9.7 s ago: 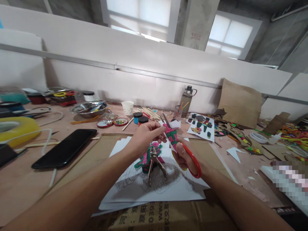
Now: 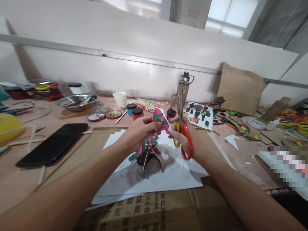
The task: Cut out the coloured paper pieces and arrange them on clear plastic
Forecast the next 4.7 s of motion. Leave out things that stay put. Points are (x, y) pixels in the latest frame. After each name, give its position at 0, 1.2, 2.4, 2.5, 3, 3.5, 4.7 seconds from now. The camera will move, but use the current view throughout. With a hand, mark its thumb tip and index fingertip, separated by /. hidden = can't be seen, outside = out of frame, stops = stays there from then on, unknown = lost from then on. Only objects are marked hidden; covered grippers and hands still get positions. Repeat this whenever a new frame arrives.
red and yellow handled scissors: (182, 128) (177, 136) stops
pink and green paper cutout: (161, 120) (149, 114) stops
left hand: (165, 125)/(160, 125) (156, 114)/(149, 116) (157, 115)/(152, 116) (157, 115)/(151, 117) stops
right hand: (170, 132)/(172, 124) (168, 131)/(169, 139) (169, 131)/(167, 138) (169, 131)/(167, 137) (167, 132)/(164, 137) (168, 131)/(166, 138) (166, 135)/(167, 137)

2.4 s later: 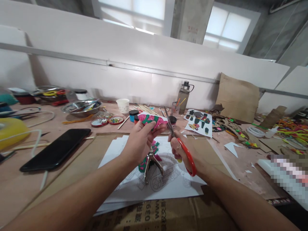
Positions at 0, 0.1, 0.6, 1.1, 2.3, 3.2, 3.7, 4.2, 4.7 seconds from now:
pink and green paper cutout: (153, 121) (153, 121) (153, 121) (152, 121) (152, 119) (151, 119) (152, 116) stops
right hand: (170, 138)/(168, 144) (170, 137)/(168, 144) (169, 138)/(166, 143) (170, 138)/(168, 144) (168, 141)/(168, 144) (167, 141)/(167, 144) (166, 143)/(170, 150) (170, 141)/(168, 150) (167, 142)/(171, 150)

